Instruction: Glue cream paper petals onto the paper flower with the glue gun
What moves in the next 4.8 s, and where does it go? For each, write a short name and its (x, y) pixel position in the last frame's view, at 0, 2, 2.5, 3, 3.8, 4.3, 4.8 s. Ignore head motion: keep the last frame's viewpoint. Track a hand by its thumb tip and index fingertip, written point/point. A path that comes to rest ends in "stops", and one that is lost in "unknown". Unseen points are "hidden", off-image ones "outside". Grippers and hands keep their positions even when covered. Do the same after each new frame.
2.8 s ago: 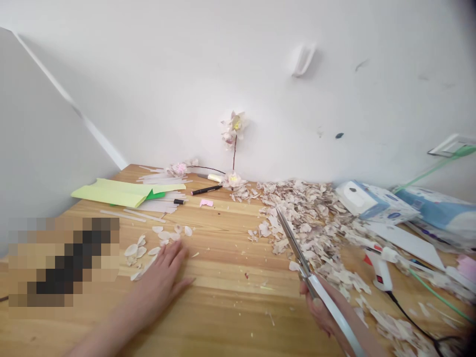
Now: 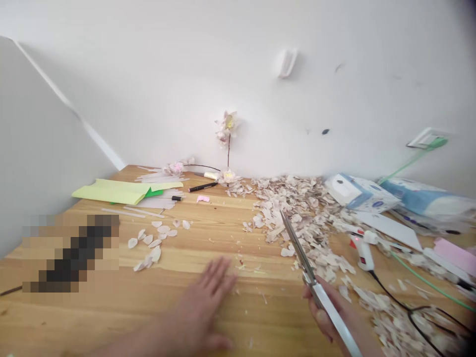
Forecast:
large grey-handled scissors: hidden hidden (358, 259) (335, 255) (325, 253) (333, 254) (352, 254)
left hand: (230, 351)/(235, 274) (351, 354)/(341, 306) (343, 323)/(336, 287) (299, 291)/(309, 296) (282, 313)/(296, 293) (299, 344)/(308, 310) (368, 330)/(368, 323)

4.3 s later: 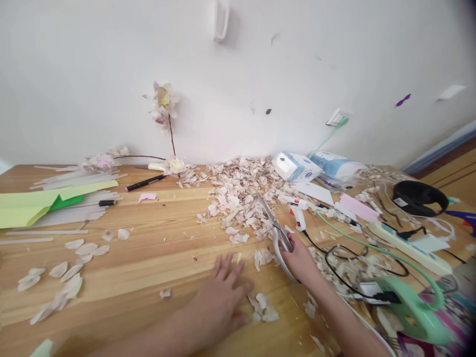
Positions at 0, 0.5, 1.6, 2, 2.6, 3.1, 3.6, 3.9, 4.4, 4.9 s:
large grey-handled scissors: (277, 228) (289, 226) (249, 213) (245, 217) (257, 218) (259, 222) (256, 223) (259, 222) (257, 220) (248, 224)
cream papery petal: hidden hidden (230, 234) (227, 236) (229, 234) (230, 236) (229, 238) (228, 237) (230, 238) (230, 250)
left hand: (249, 324)/(257, 287) (300, 287)/(300, 280) (237, 243)/(227, 223) (231, 237)/(224, 225) (231, 236)/(222, 222) (227, 226)/(217, 214) (228, 226)/(220, 218) (228, 228)/(220, 220) (229, 237)/(228, 234) (231, 246)/(232, 246)
right hand: (276, 245)/(279, 241) (281, 241)/(287, 236) (231, 233)/(241, 225) (229, 233)/(237, 227) (234, 230)/(243, 227) (236, 232)/(244, 228) (235, 233)/(242, 229) (238, 230)/(245, 227) (237, 233)/(245, 227) (229, 238)/(239, 232)

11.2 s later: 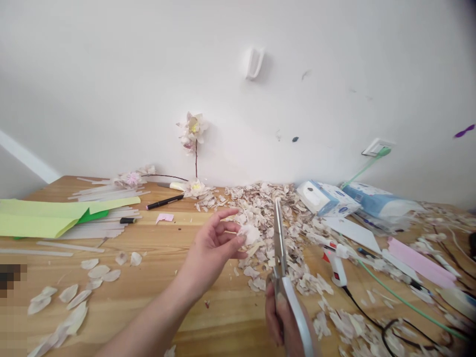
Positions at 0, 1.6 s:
large grey-handled scissors: (282, 275) (305, 279)
cream papery petal: (249, 234) (266, 286)
left hand: (250, 235)/(241, 212) (265, 279)/(256, 237)
right hand: (269, 287)/(263, 295) (269, 285)/(285, 279)

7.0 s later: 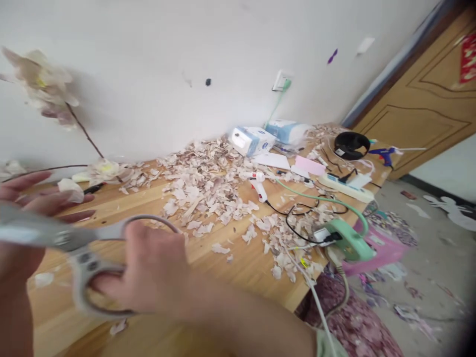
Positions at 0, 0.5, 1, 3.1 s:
large grey-handled scissors: (68, 239) (111, 230) (144, 223) hidden
cream papery petal: hidden hidden (78, 190) (142, 235)

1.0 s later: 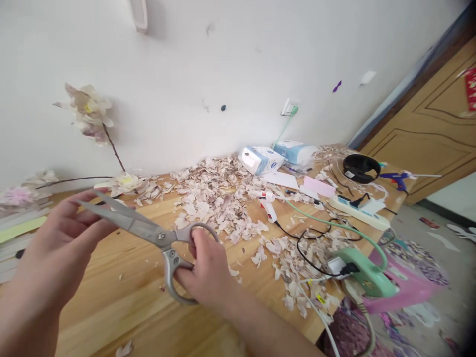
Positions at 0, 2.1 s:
cream papery petal: (112, 203) (163, 250)
left hand: (126, 212)/(113, 189) (164, 251)/(164, 218)

